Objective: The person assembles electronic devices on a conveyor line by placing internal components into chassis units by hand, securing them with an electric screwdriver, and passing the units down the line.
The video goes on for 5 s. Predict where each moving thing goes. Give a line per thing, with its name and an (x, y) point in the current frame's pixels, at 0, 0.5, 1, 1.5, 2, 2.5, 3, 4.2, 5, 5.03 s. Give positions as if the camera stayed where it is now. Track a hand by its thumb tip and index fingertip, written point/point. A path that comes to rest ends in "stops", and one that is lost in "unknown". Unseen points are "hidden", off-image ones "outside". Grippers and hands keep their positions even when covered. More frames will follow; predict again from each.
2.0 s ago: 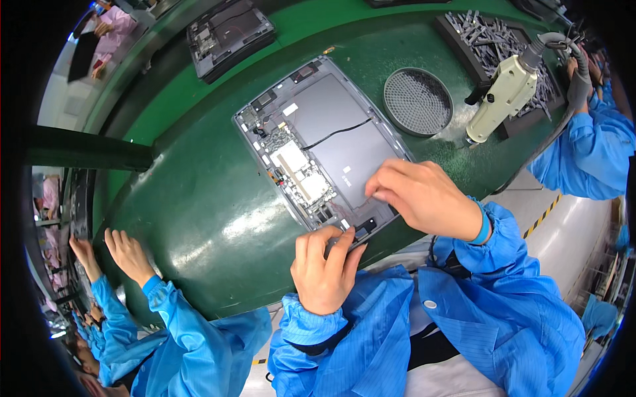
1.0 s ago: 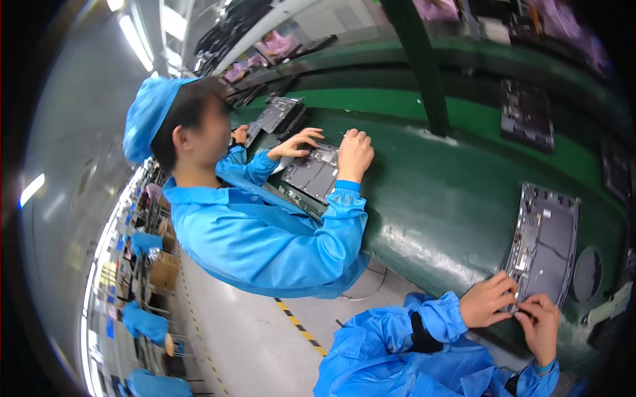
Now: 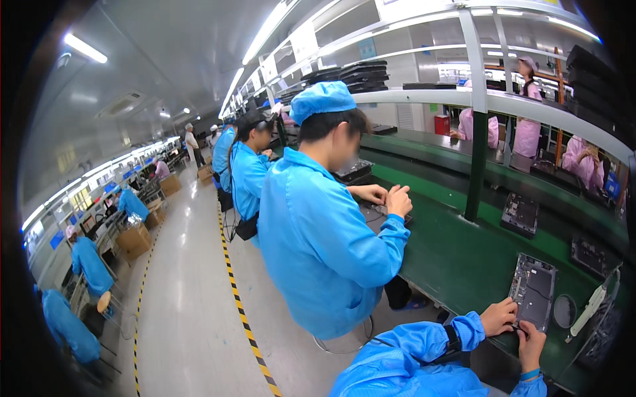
cream electric screwdriver: (588, 311) (588, 311) (588, 311) (588, 311) (592, 312) (594, 327) (601, 303) (598, 302) (565, 294) (563, 293)
right hand: (521, 331)/(524, 323) (510, 338)/(514, 328) (509, 337)/(511, 330) (505, 339)/(509, 330) (586, 306)/(588, 307) (590, 322)/(588, 325) (599, 293)/(594, 294) (609, 300)/(595, 292) (567, 301)/(550, 302) (564, 300)/(548, 303)

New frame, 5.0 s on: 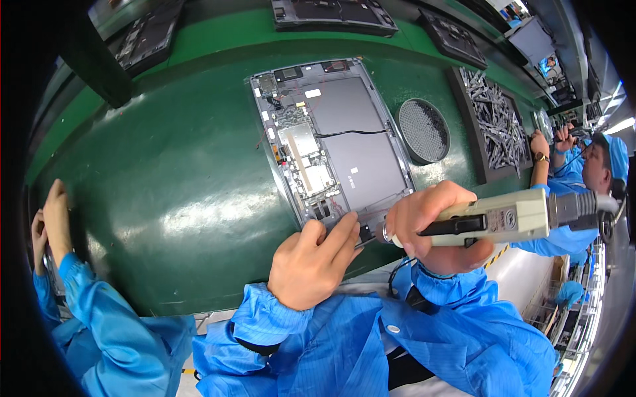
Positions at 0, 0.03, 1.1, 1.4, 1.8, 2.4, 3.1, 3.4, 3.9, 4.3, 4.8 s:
gray tablet chassis with circuit board: (331, 149) (331, 149) (331, 149) (331, 149) (329, 156) (330, 154) (332, 156) (328, 155) (337, 158) (337, 149) (344, 142)
cream electric screwdriver: (482, 220) (479, 222) (495, 121) (488, 119) (493, 119) (518, 137) (450, 217) (442, 252) (517, 167) (501, 153) (501, 153)
left hand: (347, 251)/(352, 227) (346, 251)/(351, 227) (331, 258)/(346, 236) (328, 257)/(329, 234) (295, 236)/(299, 222) (294, 212)/(270, 181) (307, 208)/(295, 178) (307, 208)/(295, 179) (309, 208)/(276, 168) (335, 235)/(267, 178) (303, 205)/(282, 207)
right hand: (504, 258)/(421, 217) (496, 261)/(415, 219) (491, 104)/(471, 105) (482, 104)/(467, 97) (484, 103)/(466, 103) (525, 125)/(496, 109) (490, 240)/(386, 219) (386, 289)/(366, 241) (522, 158)/(491, 146) (477, 186)/(494, 180) (400, 207)/(390, 180)

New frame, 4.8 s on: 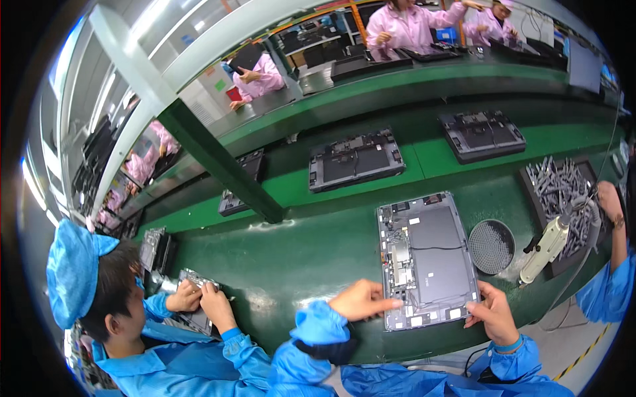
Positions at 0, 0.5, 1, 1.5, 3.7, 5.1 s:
gray tablet chassis with circuit board: (427, 261) (427, 264) (379, 172) (308, 166) stops
gray tablet chassis with circuit board: (356, 160) (362, 157) (348, 133) (404, 250) (411, 263) (410, 268)
left hand: (398, 303)/(385, 304) (338, 172)/(319, 177) (314, 149)/(326, 149) (416, 340)/(424, 328) (410, 321)/(402, 310) (391, 323)/(393, 317)
right hand: (467, 306)/(466, 285) (470, 309)/(472, 287) (407, 187)/(406, 184) (427, 267)/(427, 228) (437, 287)/(437, 283) (425, 322)/(422, 316)

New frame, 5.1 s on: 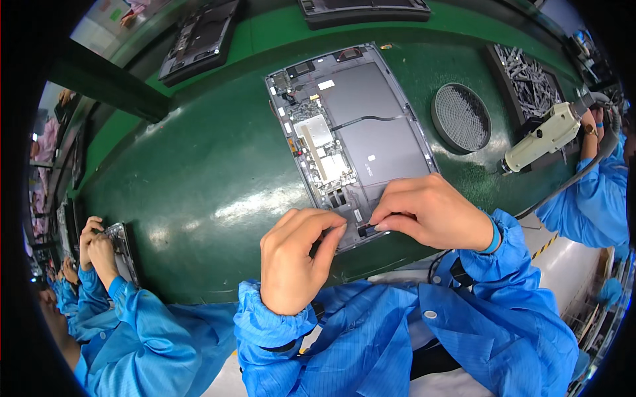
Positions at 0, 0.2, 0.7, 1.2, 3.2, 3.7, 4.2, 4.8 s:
cream electric screwdriver: (542, 137) (542, 137) (542, 137) (558, 121) (466, 205) (500, 187) (548, 123) (540, 117)
left hand: (338, 231)/(339, 221) (339, 235)/(341, 223) (349, 246)/(363, 226) (349, 241)/(355, 224) (370, 236)/(372, 217) (370, 235)/(371, 216) (355, 240)/(377, 222) (356, 241)/(364, 221)
right hand: (388, 223)/(382, 215) (387, 223)/(381, 217) (535, 158)/(559, 156) (548, 102)/(525, 100) (465, 243)/(420, 200) (520, 208)/(427, 143) (541, 107)/(510, 94) (529, 97)/(506, 93)

